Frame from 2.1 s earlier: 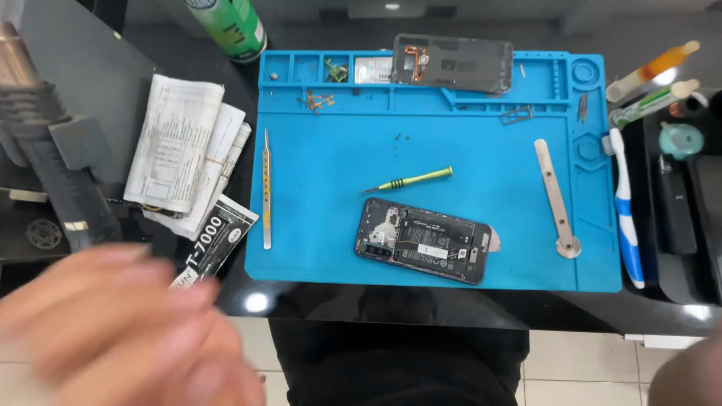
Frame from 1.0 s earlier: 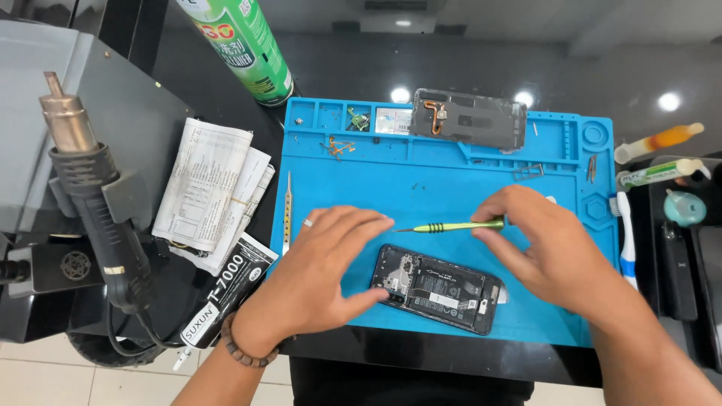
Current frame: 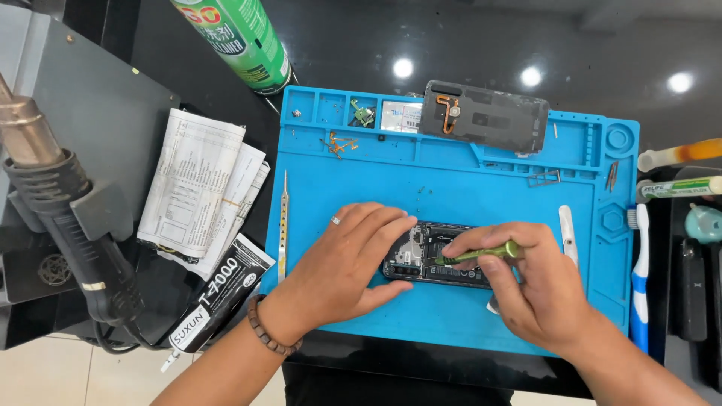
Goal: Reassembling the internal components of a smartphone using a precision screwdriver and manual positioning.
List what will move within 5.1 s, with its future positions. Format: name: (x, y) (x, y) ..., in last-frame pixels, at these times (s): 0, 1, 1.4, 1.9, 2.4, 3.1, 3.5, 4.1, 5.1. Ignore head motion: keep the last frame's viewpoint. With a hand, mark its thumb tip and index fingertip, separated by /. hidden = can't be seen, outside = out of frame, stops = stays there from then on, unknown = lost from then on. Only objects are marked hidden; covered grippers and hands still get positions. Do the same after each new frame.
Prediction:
green precision screwdriver: (479, 253) (422, 247) (404, 262) (403, 267) hidden hidden hidden hidden hidden
left hand: (412, 288)/(415, 223) (399, 284)/(398, 219) (400, 284)/(399, 219) (391, 215)/(391, 210) (404, 203)/(409, 186) (414, 204)/(411, 207) (409, 196)/(399, 212) (379, 187)/(384, 183) (400, 203)/(413, 193)
right hand: (492, 261)/(486, 246) (420, 260)/(420, 238) (391, 272)/(416, 264) (399, 272)/(406, 254) (410, 277)/(408, 268) (385, 284)/(406, 287) (391, 279)/(405, 266) (402, 270)/(408, 259) (397, 274)/(411, 274)

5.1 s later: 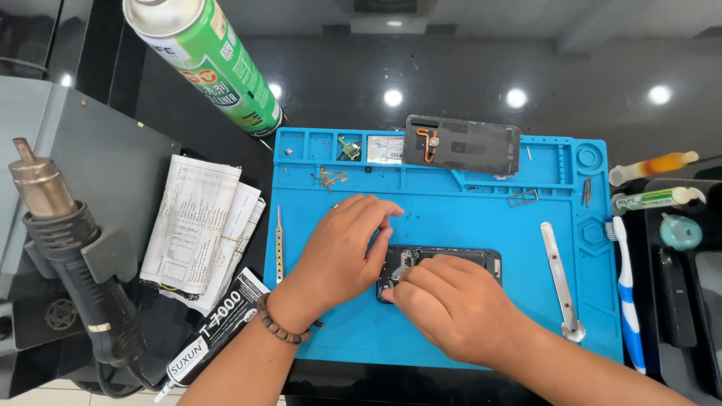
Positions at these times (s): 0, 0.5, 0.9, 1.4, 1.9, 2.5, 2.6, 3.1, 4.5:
green precision screwdriver: hidden hidden hidden hidden hidden (493, 221) (484, 220) (471, 229) (408, 256)
left hand: (387, 229)/(399, 219) (388, 233)/(402, 223) (390, 235)/(402, 223) (389, 233)/(402, 223) (389, 238)/(405, 225) (398, 232)/(391, 214) (399, 234)/(392, 216) (398, 232)/(393, 216) (380, 219)/(383, 215)
right hand: (387, 297)/(400, 295) (388, 299)/(398, 288) (395, 292)/(399, 283) (401, 292)/(399, 287) (397, 289)/(398, 285) (474, 229)/(512, 216) (468, 225)/(503, 214) (458, 237)/(491, 226) (390, 265)/(401, 250)

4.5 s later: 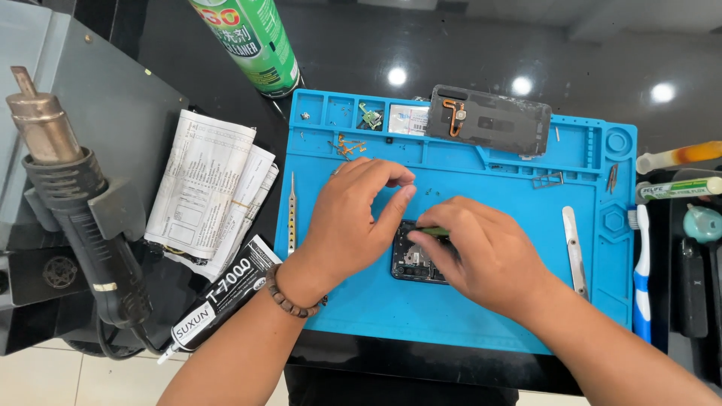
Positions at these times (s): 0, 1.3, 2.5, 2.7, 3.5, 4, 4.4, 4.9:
green precision screwdriver: (434, 231) hidden (412, 234) (412, 235) (412, 237) (412, 238) (459, 230) (516, 219)
left hand: (409, 190)/(411, 187) (409, 188)/(407, 190) (411, 191)/(408, 191) (411, 192)/(408, 192) (410, 192)/(407, 193) (409, 191)/(406, 192) (410, 196)/(409, 192) (426, 217)/(429, 217)
right hand: (414, 239)/(428, 224) (413, 238)/(426, 238) (411, 236)/(418, 231) (405, 233)/(433, 240) (402, 235)/(427, 236) (408, 239)/(418, 236) (411, 237)/(424, 238) (477, 221)/(489, 221)

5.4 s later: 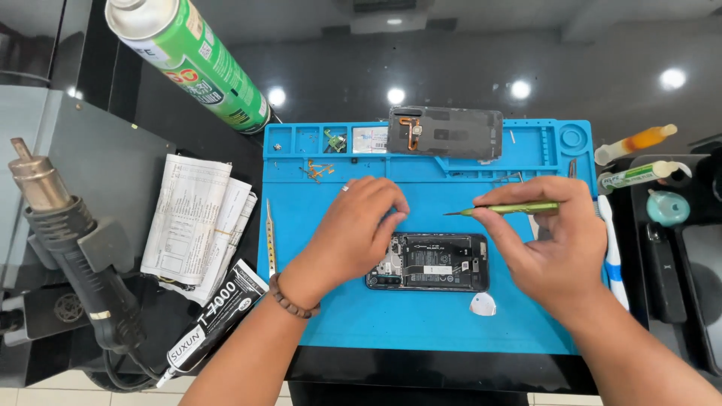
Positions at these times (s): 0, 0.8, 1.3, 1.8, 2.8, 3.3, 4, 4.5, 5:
green precision screwdriver: (505, 209) (483, 224) (463, 241) (526, 207) (485, 222) (468, 231) (459, 231) (455, 233) (451, 236)
opened black smartphone: (428, 262) (428, 262) (428, 262) (429, 261) (400, 261) stops
left hand: (398, 213)/(399, 218) (409, 224)/(396, 202) (408, 219)/(395, 203) (445, 296)/(445, 222) (417, 300)/(429, 246) (416, 286)/(439, 246) (418, 290)/(435, 240) (390, 227)/(389, 205) (393, 228)/(392, 208)
right hand: (478, 213)/(519, 192) (467, 237)/(508, 226) (454, 251)/(487, 262) (500, 207)/(540, 192) (464, 231)/(471, 214) (443, 236)/(464, 224) (449, 238)/(459, 227) (461, 243)/(450, 240) (448, 244)/(457, 234)

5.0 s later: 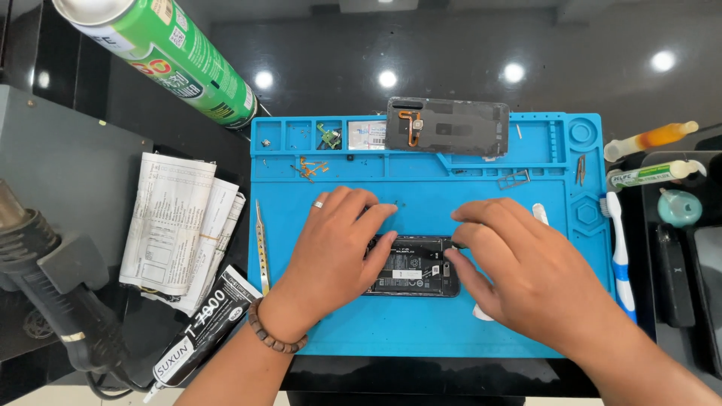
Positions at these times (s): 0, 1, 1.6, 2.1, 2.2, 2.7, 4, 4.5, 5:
left hand: (394, 233)/(393, 211) (393, 209)/(390, 212) (407, 228)/(398, 225) (437, 284)/(434, 259) (437, 283)/(433, 259) (435, 289)/(433, 260) (435, 287)/(441, 255) (434, 288)/(434, 260) (432, 286)/(432, 262)
right hand: (454, 252)/(465, 242) (447, 251)/(463, 244) (446, 246)/(474, 246) (447, 252)/(477, 247) (453, 249)/(471, 256) (449, 245)/(471, 246) (449, 246)/(470, 244) (439, 253)/(469, 240) (452, 252)/(472, 237)

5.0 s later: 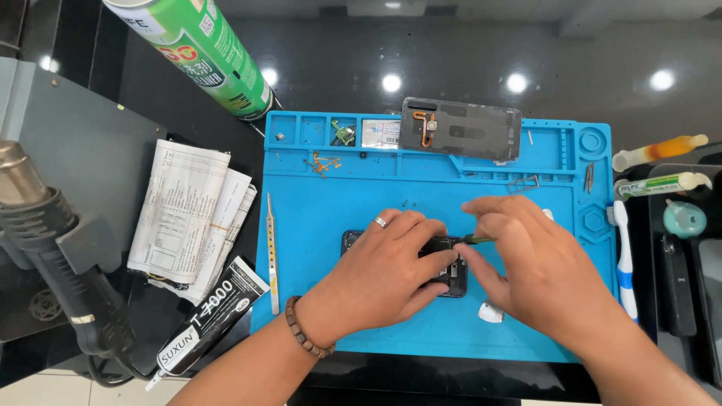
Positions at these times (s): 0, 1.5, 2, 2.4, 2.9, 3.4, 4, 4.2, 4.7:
green precision screwdriver: (476, 239) (477, 241) (542, 221) (526, 233) (524, 234) (510, 244) (506, 235) (503, 235) (483, 246)
left hand: (442, 284)/(443, 260) (405, 203)/(396, 217) (415, 219)/(416, 224) (436, 235)/(427, 211) (434, 235)/(427, 213) (444, 242)/(439, 226) (440, 252)/(434, 228) (436, 248)/(430, 228) (436, 247)/(428, 230)
right hand: (464, 252)/(486, 237) (460, 251)/(474, 231) (501, 228)/(566, 205) (496, 249)/(554, 221) (494, 251)/(553, 226) (481, 261)/(530, 245) (483, 247)/(498, 226) (480, 247)/(493, 227) (464, 256)/(494, 245)

